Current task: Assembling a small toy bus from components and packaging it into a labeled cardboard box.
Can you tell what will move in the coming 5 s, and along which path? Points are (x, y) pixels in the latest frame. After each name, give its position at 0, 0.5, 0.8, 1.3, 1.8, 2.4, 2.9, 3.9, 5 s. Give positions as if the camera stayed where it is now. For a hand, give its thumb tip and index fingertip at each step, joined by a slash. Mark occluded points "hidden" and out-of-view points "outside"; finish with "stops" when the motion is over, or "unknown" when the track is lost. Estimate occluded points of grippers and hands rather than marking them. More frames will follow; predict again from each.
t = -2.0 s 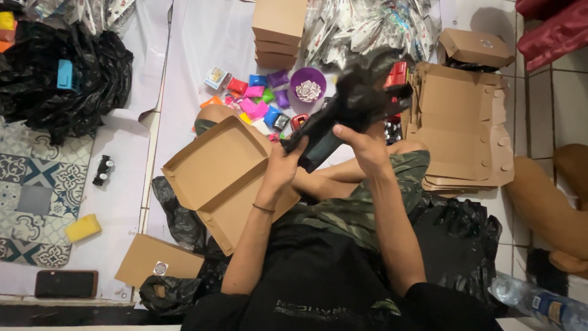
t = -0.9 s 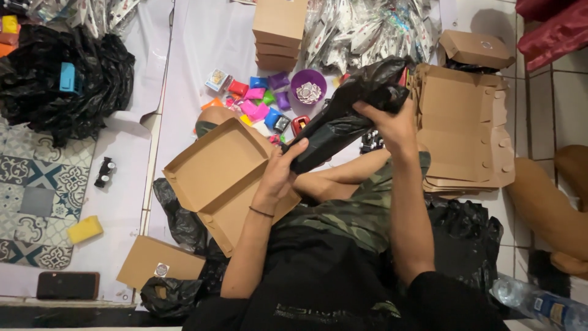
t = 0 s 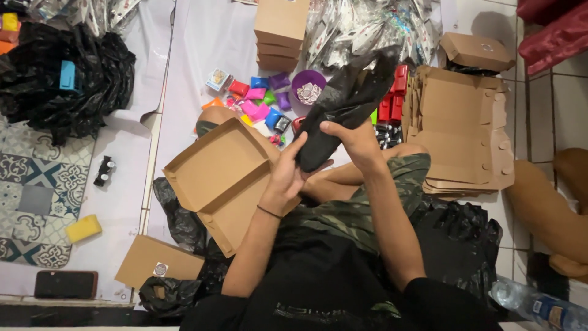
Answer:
black plastic bag bundle: (345, 109) (345, 102) (345, 96) (345, 106) (338, 116) (332, 122) (326, 136) (321, 136) (310, 154)
left hand: (305, 130)/(317, 132) (336, 152)/(317, 124) (324, 142)/(315, 123) (314, 142)/(315, 133) (318, 144)/(317, 132) (302, 144)/(306, 133) (301, 167)/(308, 133) (318, 147)/(300, 113) (306, 143)/(309, 141)
right hand: (320, 126)/(330, 106) (315, 118)/(330, 107) (318, 115)/(330, 104) (327, 105)/(331, 100) (348, 97)/(331, 103) (327, 110)/(321, 113) (331, 117)/(318, 126) (309, 123)/(320, 118) (308, 155)/(310, 125)

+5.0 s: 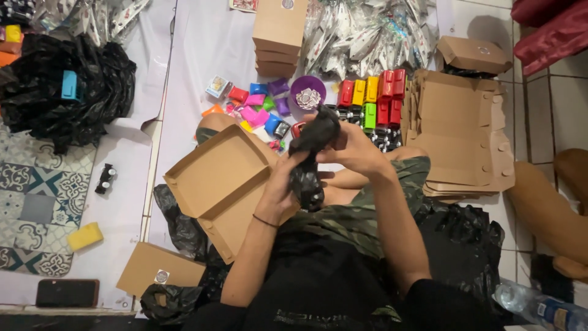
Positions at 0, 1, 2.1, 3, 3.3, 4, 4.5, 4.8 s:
black plastic bag bundle: (310, 158) (312, 176) (297, 173) (265, 195) (258, 213) (252, 211) (275, 192) (280, 192)
brown cardboard box with round label: (230, 189) (230, 189) (230, 189) (230, 189) (232, 179) (241, 174) (254, 146) (266, 143)
left hand: (305, 148)/(308, 146) (317, 156)/(319, 160) (285, 140)/(299, 140) (252, 195)/(238, 183) (214, 207)/(190, 218) (212, 203)/(225, 192) (224, 179)/(226, 162) (231, 182)/(233, 182)
right hand: (308, 160)/(310, 130) (327, 145)/(306, 142) (301, 201)/(291, 157) (272, 188)/(266, 179) (265, 202)/(261, 200) (257, 216)/(246, 202) (306, 154)/(314, 128) (309, 158)/(315, 134)

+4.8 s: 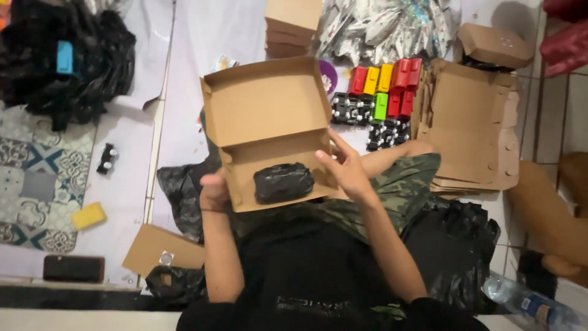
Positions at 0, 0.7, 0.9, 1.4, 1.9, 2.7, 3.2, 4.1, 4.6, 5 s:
black plastic bag bundle: (283, 183) (263, 162) (264, 160) (261, 157) (265, 153) (340, 157) (340, 158) (350, 144) (365, 121) hidden
brown cardboard box with round label: (272, 134) (248, 112) (249, 110) (249, 109) (252, 104) (358, 104) (360, 105) (382, 90) (399, 91) (391, 81)
small round logo sticker: hidden hidden hidden hidden (335, 72) (348, 123) (351, 124) (356, 114) hidden hidden
left hand: (232, 167)/(233, 166) (228, 163)/(237, 158) (230, 162)/(240, 153) (228, 162)/(239, 151) (225, 156)/(237, 143) (310, 144)/(261, 101) (294, 147)/(294, 117) (288, 112)/(312, 114) (277, 64)/(345, 63) (279, 49)/(347, 54)
right hand: (317, 156)/(325, 129) (327, 96)/(325, 89) (315, 92)/(314, 88) (311, 96)/(311, 90) (338, 76)/(337, 69) (356, 128)/(359, 122) (360, 126)/(364, 120) (449, 94)/(451, 76) (445, 114)/(455, 87) (437, 104)/(447, 88)

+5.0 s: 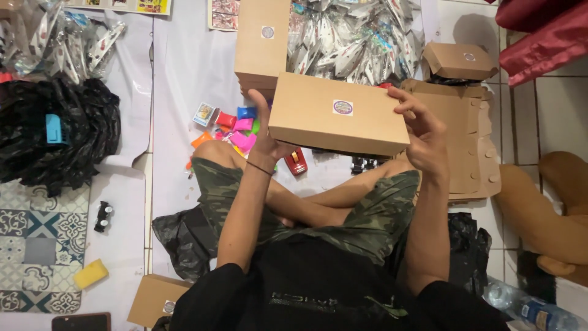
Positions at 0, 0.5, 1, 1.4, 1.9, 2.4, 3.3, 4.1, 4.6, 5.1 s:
brown cardboard box with round label: (338, 115) (332, 99) (318, 86) (315, 88) (316, 92) (288, 109) (228, 156) stops
left hand: (245, 95)/(306, 90) (258, 84)/(295, 83) (243, 82)/(275, 69) (252, 94)/(272, 72) (258, 94)/(276, 77) (238, 120)/(215, 105) (225, 175)/(229, 161) stops
right hand: (393, 123)/(397, 109) (385, 122)/(403, 88) (359, 116)/(375, 112) (378, 120)/(375, 116) (376, 106)/(374, 99) (341, 114)/(336, 114) (295, 147)/(299, 144) (290, 155)/(295, 158) (296, 166)/(298, 164) (296, 167)/(304, 161)

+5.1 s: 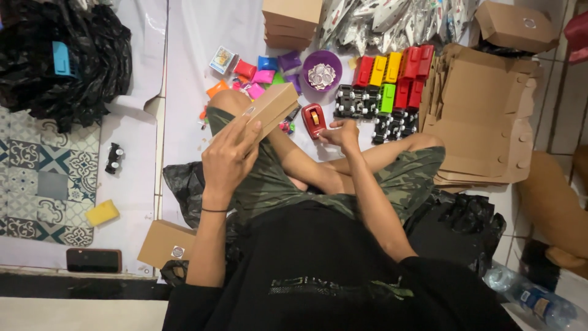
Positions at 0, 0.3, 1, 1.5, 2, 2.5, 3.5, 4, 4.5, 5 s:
brown cardboard box with round label: (259, 116) (257, 115) (260, 115) (264, 119) (264, 119) (297, 94) (348, 84) (347, 81) (352, 80) (336, 102)
left hand: (255, 140)/(261, 123) (254, 139)/(261, 124) (256, 141)/(261, 124) (256, 142)/(261, 124) (256, 140)/(263, 125) (282, 122)/(293, 111) (338, 110)/(348, 104) (339, 108)/(350, 104) (346, 110)/(358, 106) (337, 136)/(347, 130)
right hand: (321, 133)/(330, 128) (323, 134)/(331, 132) (320, 139)/(326, 133) (322, 138)/(329, 134) (326, 140)/(331, 135) (371, 128)/(368, 127) (357, 111)/(372, 82) (354, 109)/(372, 100) (357, 106)/(374, 101) (345, 127)/(357, 132)

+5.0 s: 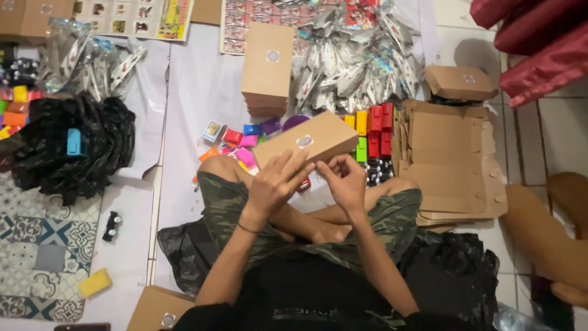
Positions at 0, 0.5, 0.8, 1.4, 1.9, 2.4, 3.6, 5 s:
brown cardboard box with round label: (305, 144) (296, 158) (307, 159) (327, 166) (308, 154) (311, 70) (277, 50) (289, 45)
left hand: (307, 169)/(313, 163) (299, 184)/(307, 178) (313, 186)/(320, 179) (314, 188)/(298, 173) (290, 170)/(280, 159) (240, 153)/(227, 150) (238, 153)/(231, 153) (245, 147)/(238, 147)
right hand: (318, 166)/(329, 168) (314, 179)/(321, 185) (331, 176)/(336, 181) (347, 172)/(353, 174) (325, 174)/(333, 164) (328, 88)/(334, 85) (294, 64)/(303, 59) (325, 98)/(328, 96)

